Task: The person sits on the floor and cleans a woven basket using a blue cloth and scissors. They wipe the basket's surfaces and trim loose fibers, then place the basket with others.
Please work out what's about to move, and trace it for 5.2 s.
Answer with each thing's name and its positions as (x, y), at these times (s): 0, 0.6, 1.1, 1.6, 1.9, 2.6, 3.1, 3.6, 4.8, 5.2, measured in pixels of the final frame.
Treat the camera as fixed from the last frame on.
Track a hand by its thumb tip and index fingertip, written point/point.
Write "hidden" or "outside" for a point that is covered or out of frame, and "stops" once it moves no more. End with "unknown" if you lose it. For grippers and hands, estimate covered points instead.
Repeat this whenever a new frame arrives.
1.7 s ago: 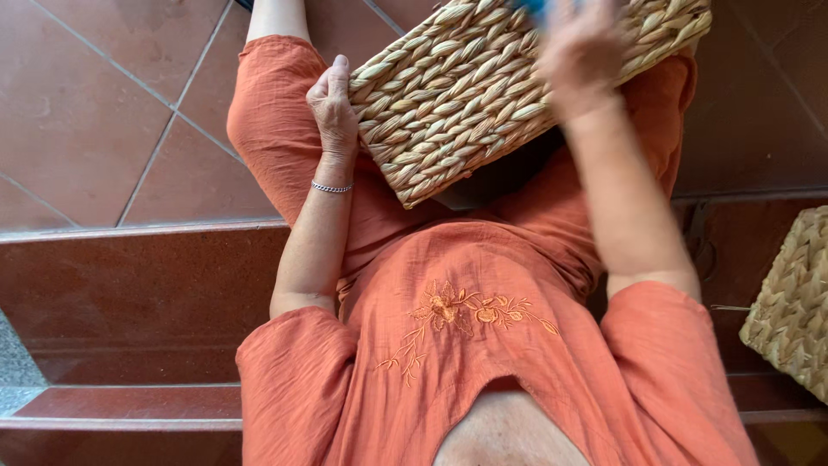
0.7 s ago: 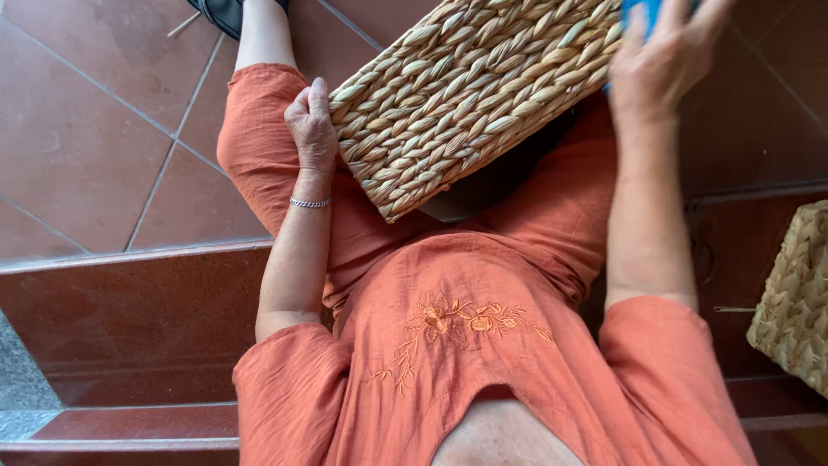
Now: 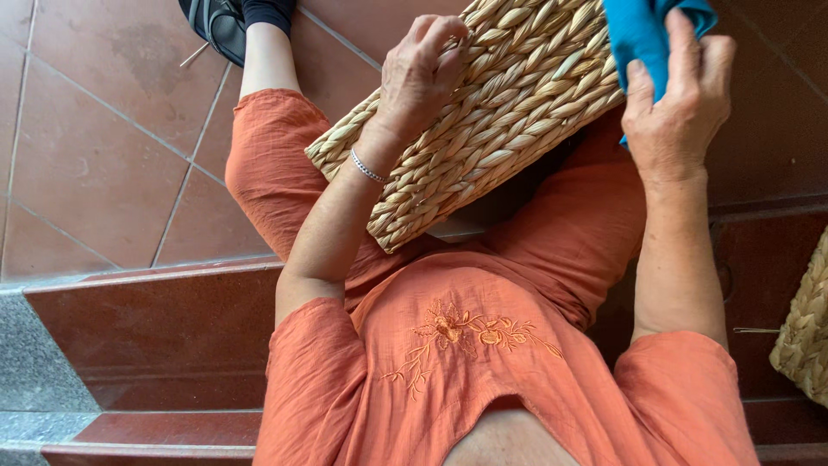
woven rectangular basket: (485, 116) (481, 91) (484, 69) (471, 74) (480, 75) (477, 79) (467, 80) (481, 83) (469, 90) (479, 88)
blue cloth: (647, 39) outside (472, 83) outside (421, 140) (454, 75) outside (378, 133) (518, 18) (440, 83)
left hand: (463, 46)/(459, 33) (469, 25)/(461, 20) outside outside outside outside/(457, 4) (351, 85)/(351, 98) (337, 86)/(342, 103) (331, 85)/(333, 111) (338, 93)/(336, 120)
right hand: (631, 74)/(661, 24) (629, 54)/(676, 6) (496, 127)/(486, 83) outside (449, 175)/(433, 145) (461, 119)/(457, 90) outside (413, 149)/(399, 129) (503, 63)/(520, 31) (468, 111)/(460, 84)

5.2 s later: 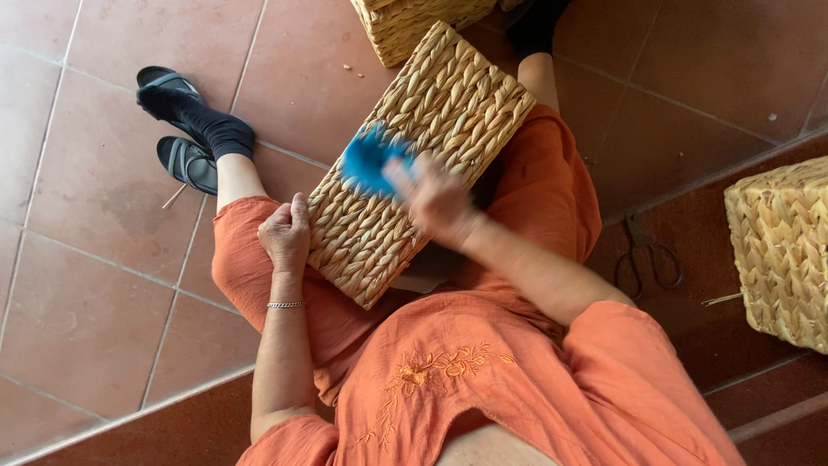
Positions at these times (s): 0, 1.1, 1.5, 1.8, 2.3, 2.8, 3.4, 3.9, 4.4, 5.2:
woven rectangular basket: (414, 166) (398, 167) (428, 167) (418, 177) (428, 164) (404, 176) (365, 180) (390, 179) (408, 174) (416, 164)
blue cloth: (375, 164) (483, 61) (347, 222) (350, 223) (356, 226) (368, 181) (508, 83) (333, 244) (381, 145) (418, 130)
left hand: (300, 196)/(302, 219) (277, 195)/(294, 206) (295, 196)/(304, 212) (301, 189)/(308, 212) (293, 193)/(306, 207) (276, 206)/(286, 223) (255, 212)/(268, 225) (270, 211)/(282, 219) (287, 198)/(298, 210) (298, 195)/(301, 223)
right hand: (403, 179)/(391, 161) (473, 104)/(488, 72) (387, 227)/(368, 215) unknown

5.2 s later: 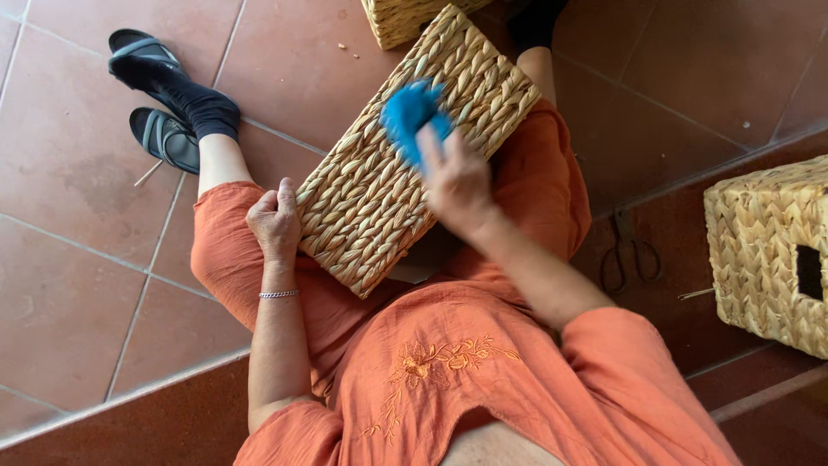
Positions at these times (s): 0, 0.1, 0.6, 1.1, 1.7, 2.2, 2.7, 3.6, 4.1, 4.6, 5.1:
woven rectangular basket: (408, 155) (409, 154) (402, 157) (394, 156) (395, 158) (409, 164) (409, 151) (406, 160) (351, 173) (371, 179) (375, 169)
blue cloth: (415, 120) (358, 188) (343, 208) (343, 202) (459, 57) (420, 84) (317, 252) (329, 264) (374, 106) (403, 70) (310, 250)
left hand: (285, 183)/(287, 211) (284, 183)/(287, 207) (277, 185)/(286, 205) (271, 182)/(278, 201) (275, 180)/(272, 191) (280, 180)/(284, 196) (259, 182)/(285, 192) (269, 191)/(280, 206) (215, 202)/(242, 209) (243, 201)/(263, 216) (244, 196)/(261, 210)
right hand: (427, 157)/(428, 130) (386, 209)/(376, 187) (370, 239)/(357, 210) (364, 236)/(357, 203) (440, 99)/(452, 81) (434, 106)/(439, 91) (354, 264)/(329, 247) (364, 269)/(341, 257) (377, 141)/(382, 121) (408, 103)/(408, 81) (335, 262)/(319, 247)

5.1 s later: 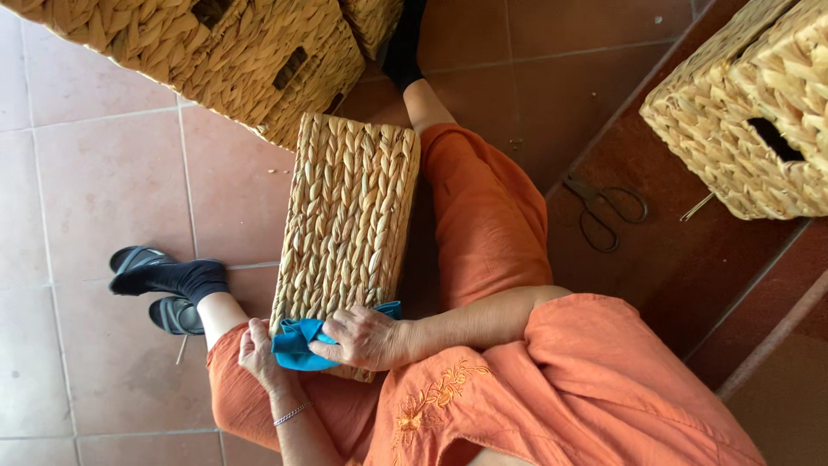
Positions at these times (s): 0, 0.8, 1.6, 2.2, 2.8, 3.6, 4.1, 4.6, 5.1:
woven rectangular basket: (347, 239) (336, 243) (342, 236) (345, 235) (351, 225) (354, 211) (358, 204) (350, 224) (330, 205)
blue cloth: (304, 344) (310, 323) (311, 329) (332, 164) (362, 91) (357, 70) (326, 212) (393, 86) (343, 136)
left hand: (251, 321)/(269, 325) (244, 315)/(257, 325) (247, 305)/(266, 309) (249, 300)/(267, 305) (258, 296)/(274, 300) (263, 295)/(274, 298) (260, 306)/(267, 304) (308, 325)/(295, 323) (276, 321)/(278, 304)
right hand: (332, 343)/(310, 338) (338, 319)/(319, 309) (338, 318)/(326, 317) (349, 186)/(339, 172) (372, 129)/(367, 102) (370, 110)/(356, 77) (359, 218)/(348, 212) (396, 87)/(395, 75) (384, 177)/(375, 141)

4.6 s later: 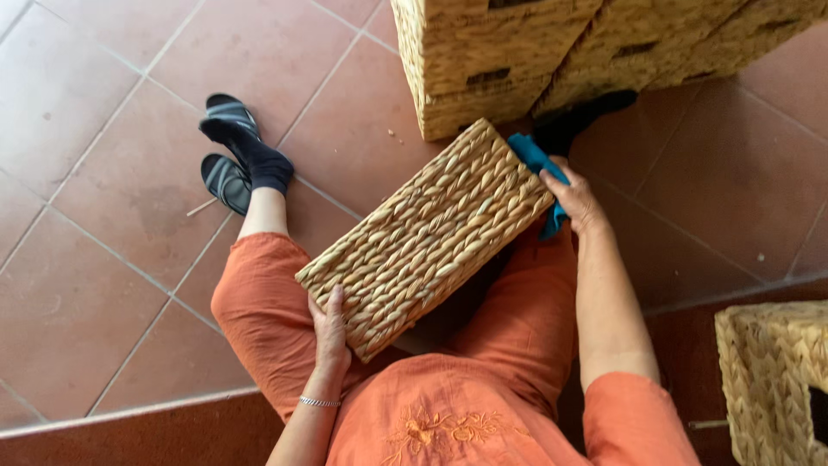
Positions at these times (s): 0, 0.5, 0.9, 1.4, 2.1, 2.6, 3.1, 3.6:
woven rectangular basket: (427, 239) (442, 219) (467, 235) (387, 255) (422, 255) (423, 239) (389, 243) (354, 244)
blue cloth: (541, 168) (539, 196) (394, 263) (457, 206) (485, 170) (328, 308) (516, 213) (459, 220)
left hand: (334, 290)/(318, 278) (304, 264)/(312, 250) (282, 244)/(299, 221) (300, 222)/(303, 206) (326, 220)/(329, 220) (299, 211)/(308, 220) (264, 213)/(275, 212) (215, 233)/(232, 233)
right hand: (546, 172)/(547, 162) (543, 248)/(557, 218) (402, 306)/(412, 274) (468, 251)/(479, 226) (497, 182)/(508, 164) (374, 332)/(354, 306) (510, 175)/(509, 179) (449, 217)/(445, 207)

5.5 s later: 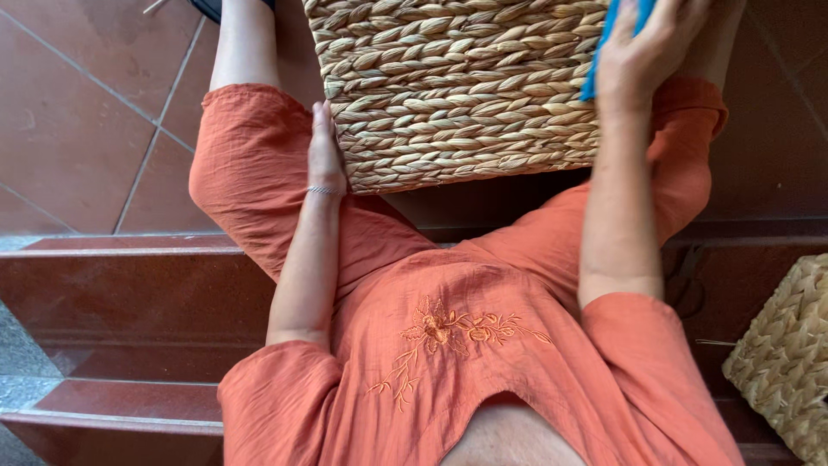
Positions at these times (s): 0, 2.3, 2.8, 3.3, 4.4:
woven rectangular basket: (463, 84) (439, 87) (431, 83) (392, 87) hidden
dark metal scissors: (686, 285) hidden hidden hidden (647, 232)
left hand: (314, 106)/(340, 95) outside (494, 71)/(505, 65) (500, 81)/(512, 77) unknown

